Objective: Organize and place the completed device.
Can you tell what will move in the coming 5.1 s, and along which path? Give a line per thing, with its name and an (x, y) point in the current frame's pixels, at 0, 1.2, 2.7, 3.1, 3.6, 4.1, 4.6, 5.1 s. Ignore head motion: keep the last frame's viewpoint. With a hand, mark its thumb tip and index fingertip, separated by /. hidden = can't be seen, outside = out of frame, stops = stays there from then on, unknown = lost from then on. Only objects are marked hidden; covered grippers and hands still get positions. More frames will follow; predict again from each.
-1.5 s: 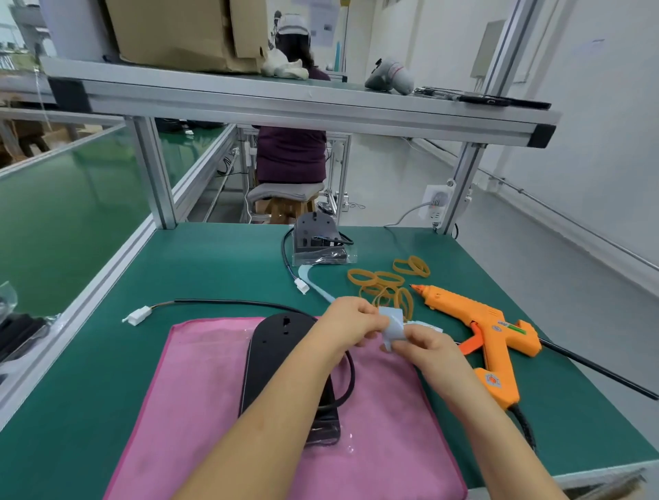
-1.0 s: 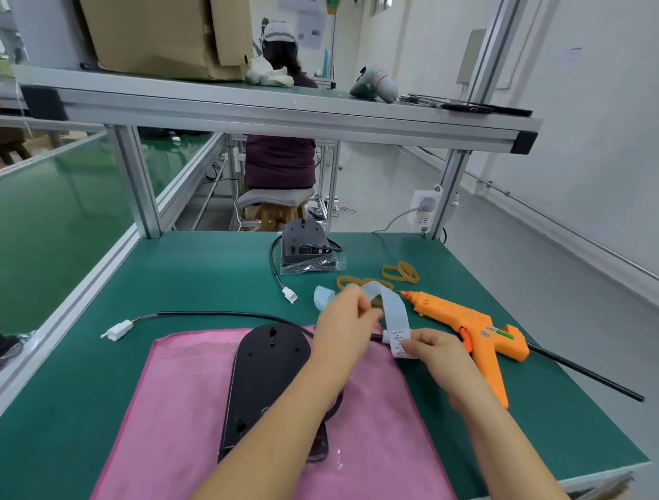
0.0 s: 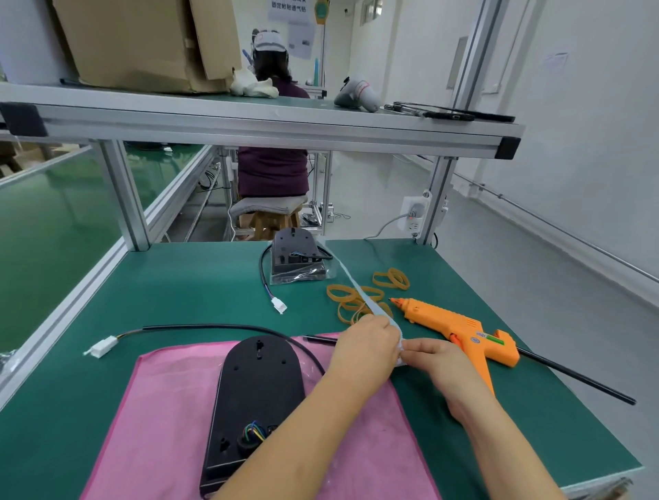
left hand: (402, 338)/(393, 333) (361, 317)/(357, 324) (262, 362)/(254, 372) (260, 361)/(242, 379) (261, 361)/(246, 377) (263, 359)/(248, 357) (241, 360)/(230, 349) (247, 393)/(236, 413)
right hand: (398, 354)/(388, 350) (410, 351)/(410, 344) (267, 368)/(269, 375) (267, 370)/(277, 379) (266, 368)/(277, 379) (264, 375)/(276, 356) (289, 374)/(287, 360) (307, 404)/(316, 424)

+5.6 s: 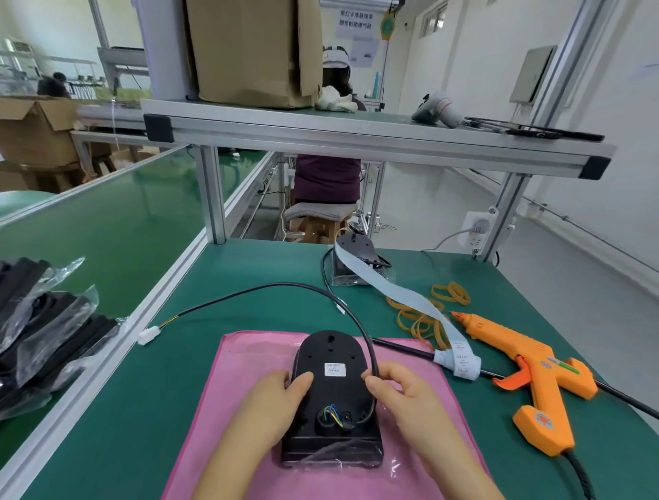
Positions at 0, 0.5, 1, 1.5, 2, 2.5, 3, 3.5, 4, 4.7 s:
black device with cable: (333, 395) (332, 369) (340, 360) (341, 356) (344, 359) (343, 357) (343, 353) (342, 347) (343, 346) (347, 327)
small white label: (335, 369) (342, 344) (348, 336) (348, 333) (350, 335) (349, 334) (352, 331) (351, 324) (351, 322) (357, 306)
left hand: (307, 369)/(299, 396) (318, 348)/(315, 344) (322, 343)/(320, 334) (323, 339)/(319, 330) (326, 340)/(324, 335) (323, 282)/(332, 271) (336, 291)/(323, 292) (330, 295)/(322, 297) (329, 307)/(326, 311) (341, 312)/(330, 322)
right hand: (365, 381)/(358, 380) (369, 376)/(359, 362) (365, 366)/(364, 361) (360, 363)/(389, 319) (361, 339)/(352, 341) (357, 337)/(342, 342) (361, 333)/(347, 337) (359, 326)/(348, 330) (360, 326)/(347, 329) (366, 307)/(352, 312)

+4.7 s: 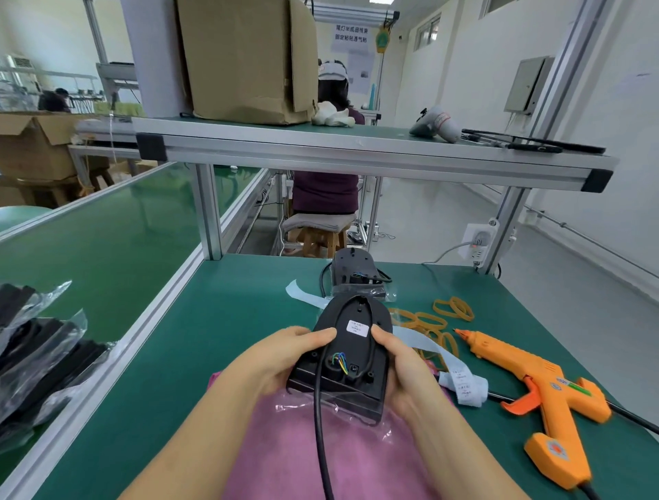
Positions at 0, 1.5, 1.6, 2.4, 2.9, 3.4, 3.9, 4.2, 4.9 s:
black device with cable: (347, 350) (339, 323) (338, 323) (329, 306) (331, 309) (338, 318) (345, 336) (349, 352) (355, 385)
small white label: (357, 328) (344, 302) (342, 303) (328, 286) (330, 288) (338, 298) (350, 316) (354, 332) (356, 363)
left hand: (341, 336)/(329, 344) (326, 326)/(327, 318) (327, 326)/(328, 322) (314, 314)/(315, 307) (315, 320)/(318, 305) (322, 331)/(324, 312) (328, 352)/(330, 328) (339, 370)/(329, 339) (367, 297)/(349, 287)
right hand: (366, 329)/(353, 333) (356, 350)/(372, 318) (349, 366)/(355, 319) (398, 324)/(395, 340) (388, 317)/(408, 335) (381, 316)/(372, 308) (375, 322)/(389, 290) (367, 330)/(359, 327) (362, 364)/(362, 364)

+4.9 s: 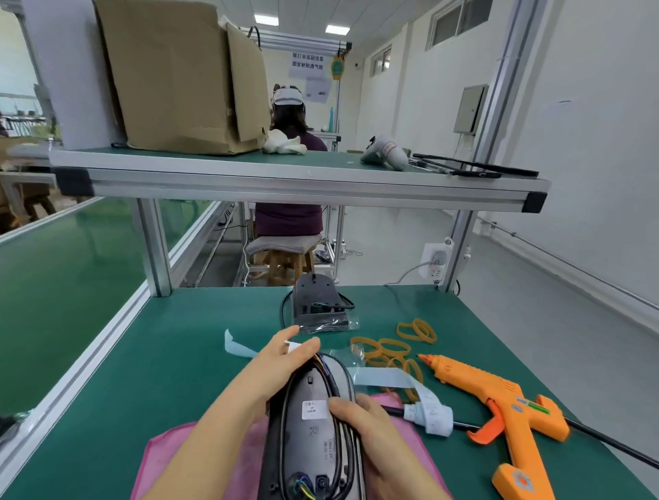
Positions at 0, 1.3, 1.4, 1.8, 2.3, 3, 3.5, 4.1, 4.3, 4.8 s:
black device with cable: (314, 435) (314, 426) (308, 429) (288, 438) (301, 434) (294, 452) (314, 439) (318, 437) (325, 432) (328, 425)
small white label: (314, 409) (316, 408) (310, 414) (294, 447) (308, 437) (310, 465) (319, 433) (317, 421) (324, 414) (327, 402)
tan rubber band: hidden (298, 282) (282, 294) (320, 350) (320, 359) (317, 384) (313, 364) (313, 353) (317, 358) (322, 379)
left hand: (323, 335)/(306, 323) (293, 273)/(295, 275) (280, 287)/(279, 291) (314, 352)/(315, 352) (315, 358)/(319, 356) (310, 372)/(315, 377) (285, 360)/(290, 365) (281, 331)/(280, 343) (286, 353)/(288, 354) (297, 413)/(282, 429)
right hand: (319, 412)/(322, 408) (324, 416)/(320, 400) (321, 425)/(317, 388) (304, 442)/(304, 355) (319, 437)/(304, 394) (313, 451)/(293, 421) (332, 446)/(315, 414) (329, 420)/(326, 397) (335, 417)/(330, 399) (334, 393)/(340, 385)

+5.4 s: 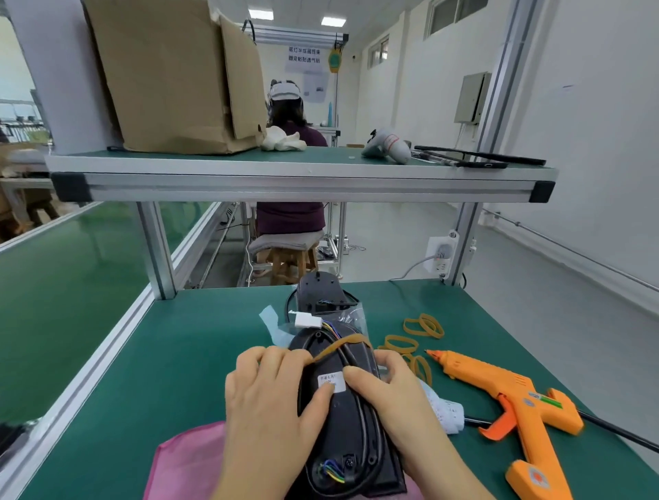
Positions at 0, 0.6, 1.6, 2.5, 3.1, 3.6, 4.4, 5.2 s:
black device with cable: (342, 412) (338, 436) (332, 423) (332, 416) (328, 412) (325, 406) (313, 404) (332, 410)
small white label: (332, 382) (330, 417) (333, 399) (327, 396) (322, 388) (317, 380) (320, 381) hidden
tan rubber band: (338, 345) (347, 371) (329, 389) (327, 384) (320, 377) (314, 373) (308, 378) (327, 358)
left hand: (327, 386)/(312, 374) (327, 376)/(322, 392) (337, 408)/(287, 342) (314, 389)/(289, 347) (307, 378)/(292, 350) (305, 368)/(264, 335) (313, 370)/(232, 317) (304, 377)/(302, 389)
right hand: (338, 374)/(354, 359) (334, 403)/(349, 378) (334, 381)/(352, 359) (379, 383)/(368, 373) (363, 381)/(357, 375) (346, 380)/(346, 344) (338, 348)/(319, 356) (353, 346)/(307, 368)

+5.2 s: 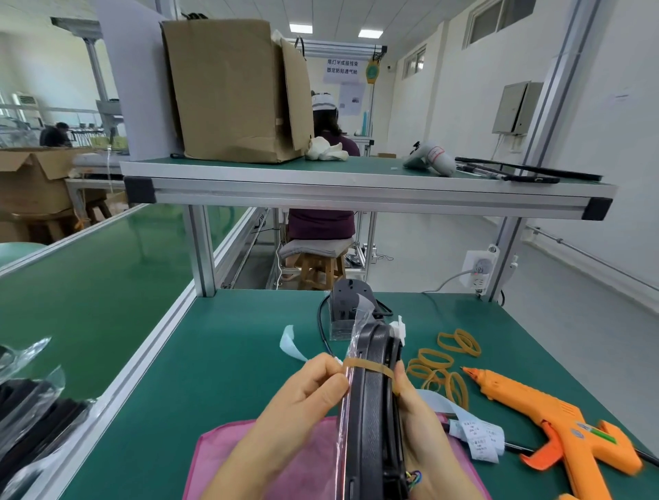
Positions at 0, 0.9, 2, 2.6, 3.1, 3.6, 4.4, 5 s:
black device with cable: (373, 418) (362, 414) (354, 397) (338, 432) (340, 427) (330, 408) (348, 420) (320, 448)
small white label: hidden (381, 394) (379, 393) (348, 454) (342, 444) (341, 442) (340, 439) (338, 484)
tan rubber band: (369, 366) (360, 379) (371, 392) (345, 443) (336, 439) (336, 436) (335, 431) (343, 468)
tan rubber band: hidden hidden hidden hidden hidden hidden (391, 291) (336, 352)
left hand: (350, 382)/(344, 394) (349, 381)/(342, 375) (342, 435)/(319, 383) (299, 412)/(328, 358) (359, 346)/(349, 324) (407, 354)/(400, 351) (379, 277)/(387, 281) (329, 345)/(333, 344)
right hand: (392, 356)/(346, 374) (389, 364)/(377, 372) (390, 392)/(354, 397) (373, 391)/(378, 366) (348, 410)/(344, 405) (435, 393)/(427, 374) (352, 404)/(352, 393) (334, 440)/(332, 366)

